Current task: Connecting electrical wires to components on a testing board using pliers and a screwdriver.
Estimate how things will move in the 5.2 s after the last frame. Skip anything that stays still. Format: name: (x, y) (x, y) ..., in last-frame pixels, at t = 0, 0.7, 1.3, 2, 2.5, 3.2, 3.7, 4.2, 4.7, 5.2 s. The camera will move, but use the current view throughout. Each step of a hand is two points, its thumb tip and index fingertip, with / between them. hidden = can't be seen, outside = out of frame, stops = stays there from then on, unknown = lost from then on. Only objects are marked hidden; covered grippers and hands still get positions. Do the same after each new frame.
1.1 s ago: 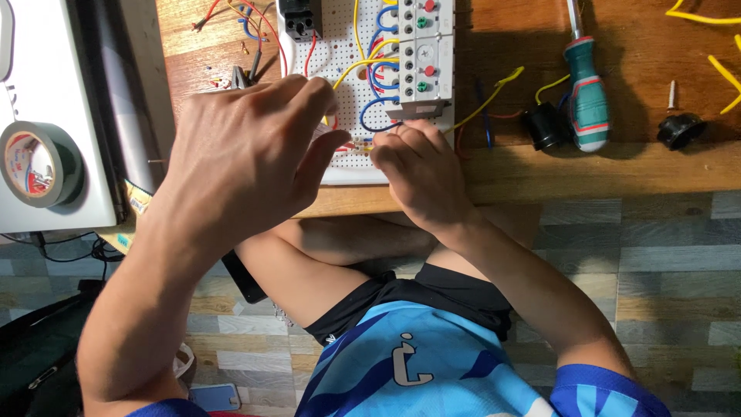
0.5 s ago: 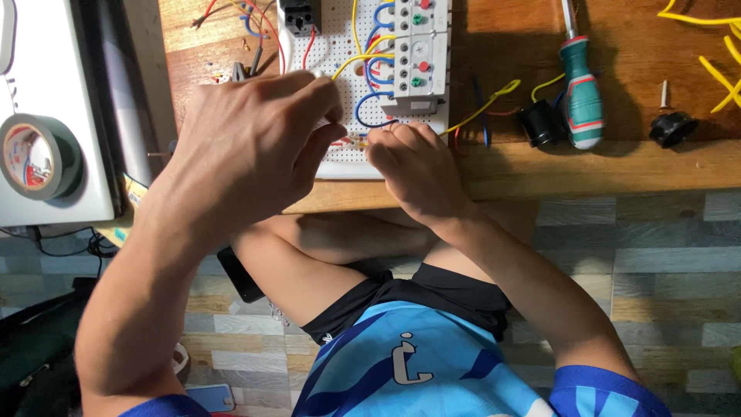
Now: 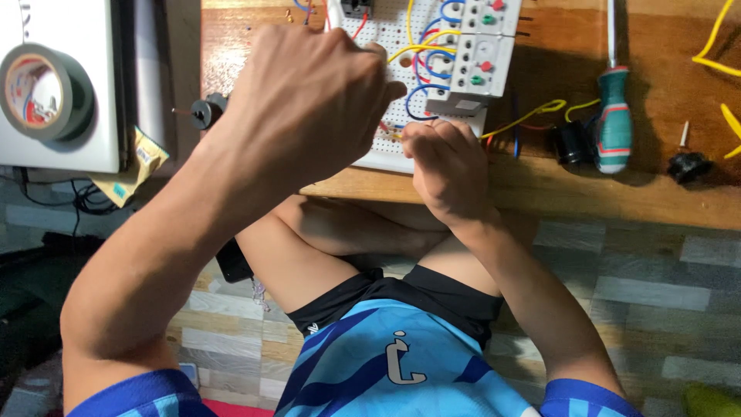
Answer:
left hand: (391, 73)/(340, 101) (381, 105)/(373, 114) (394, 102)/(376, 113) (393, 95)/(374, 108) (396, 86)/(398, 66) (385, 93)/(399, 63) (402, 83)/(397, 68) (401, 78)/(375, 81) (395, 104)/(404, 88) (401, 100)/(387, 91)
right hand: (411, 137)/(406, 145) (426, 143)/(413, 151) (426, 137)/(411, 146) stops

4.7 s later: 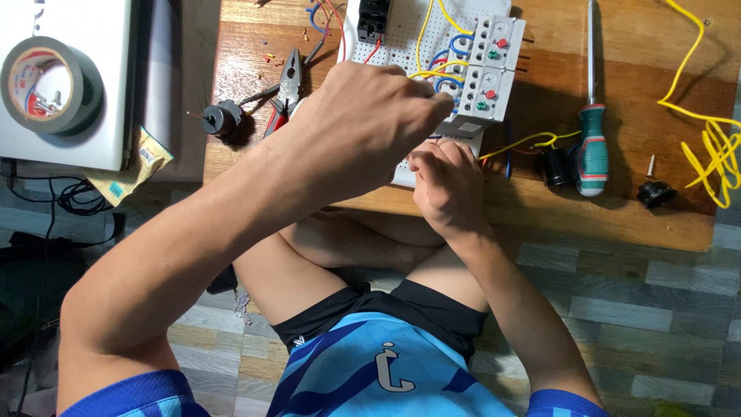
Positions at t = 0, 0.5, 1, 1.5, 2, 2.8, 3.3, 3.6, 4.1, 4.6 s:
small tester screwdriver with clear handle and red shaft: hidden hidden hidden hidden hidden hidden hidden hidden (214, 107) (164, 93)
left hand: (408, 119)/(418, 106) (410, 117)/(399, 108) (414, 116)/(428, 91) (407, 87)/(378, 121) (401, 107)/(388, 119) (409, 123)/(394, 138) (413, 121)/(399, 137) (405, 117)/(388, 136) (218, 96)/(197, 103) (158, 83)/(152, 92)
right hand: (421, 157)/(414, 159) (423, 153)/(415, 156) (426, 156)/(410, 150) (425, 154)/(416, 157) (425, 154)/(416, 159) (424, 152)/(411, 148) (425, 150)/(407, 135) (418, 149)/(413, 147) (404, 150)/(400, 137) (399, 147)/(383, 135)

